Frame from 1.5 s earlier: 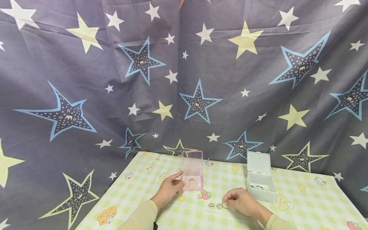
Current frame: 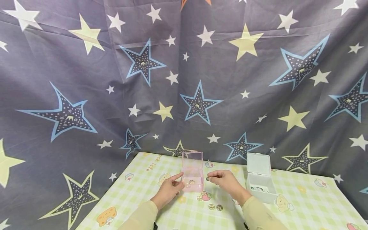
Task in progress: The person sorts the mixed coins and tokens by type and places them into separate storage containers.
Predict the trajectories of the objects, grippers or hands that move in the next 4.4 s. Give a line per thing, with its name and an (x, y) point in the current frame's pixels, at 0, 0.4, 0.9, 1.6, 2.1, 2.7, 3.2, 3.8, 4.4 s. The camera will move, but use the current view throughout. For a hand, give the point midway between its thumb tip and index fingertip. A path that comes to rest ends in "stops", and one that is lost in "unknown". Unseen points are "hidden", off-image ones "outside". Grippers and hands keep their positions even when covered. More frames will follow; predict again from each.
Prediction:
gold coin: (208, 179) (201, 178) (201, 178) (195, 180) stops
right hand: (203, 176) (197, 175) (196, 177) (197, 176) (212, 184) (215, 201) (214, 207) stops

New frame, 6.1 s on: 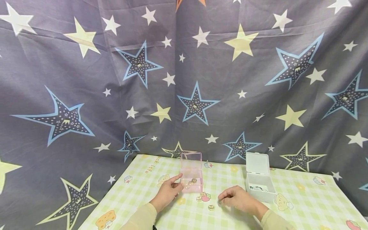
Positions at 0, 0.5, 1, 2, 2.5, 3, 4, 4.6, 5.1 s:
gold coin: (220, 203) (215, 189) (206, 178) (200, 179) (192, 183) stops
right hand: (215, 199) (211, 186) (202, 176) (196, 177) (195, 178) (195, 178) (207, 189) (205, 200) (205, 206)

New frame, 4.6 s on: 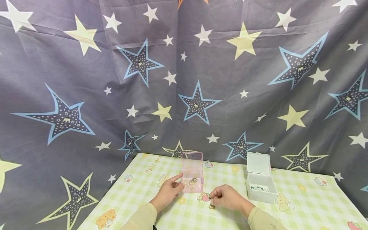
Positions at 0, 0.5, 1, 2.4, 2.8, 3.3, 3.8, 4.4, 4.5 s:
gold coin: (212, 207) (211, 206) (211, 207) (212, 207) (212, 207) (210, 198) (211, 186) (207, 180) (207, 179)
right hand: (206, 200) (206, 206) (207, 207) (205, 205) (206, 205) (207, 196) (206, 184) (203, 177) (202, 177)

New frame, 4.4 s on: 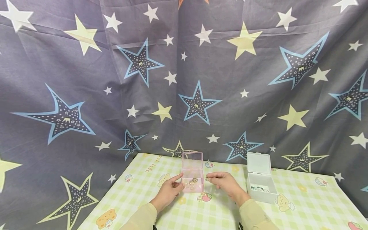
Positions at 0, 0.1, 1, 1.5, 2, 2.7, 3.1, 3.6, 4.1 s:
gold coin: (208, 180) (207, 179) (202, 180) (187, 180) stops
right hand: (203, 177) (202, 177) (198, 178) (199, 177) (199, 177) (201, 186) (201, 192) (199, 194) (200, 195)

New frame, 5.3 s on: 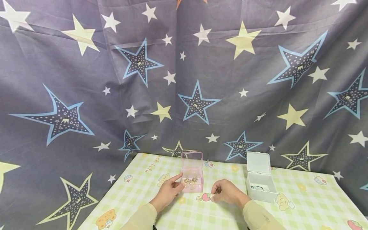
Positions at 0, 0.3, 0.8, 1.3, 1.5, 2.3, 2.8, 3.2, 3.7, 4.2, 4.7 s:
gold coin: (212, 195) (212, 195) (212, 195) (212, 194) (211, 190) (203, 180) (202, 179) hidden hidden hidden hidden
right hand: (208, 196) (208, 195) (207, 195) (207, 192) (206, 187) (199, 179) (197, 178) (198, 178) (199, 179) (197, 196) (195, 198)

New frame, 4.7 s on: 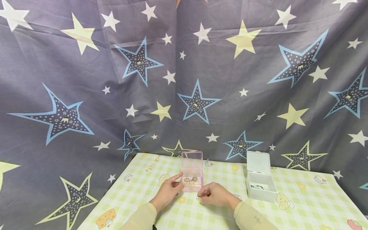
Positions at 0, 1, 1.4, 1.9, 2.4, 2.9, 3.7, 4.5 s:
gold coin: (199, 197) (213, 195) (216, 194) (216, 193) (216, 194) (216, 194) (214, 188) (204, 180)
right hand: (195, 198) (208, 195) (212, 194) (212, 194) (212, 191) (212, 192) (209, 185) (200, 178)

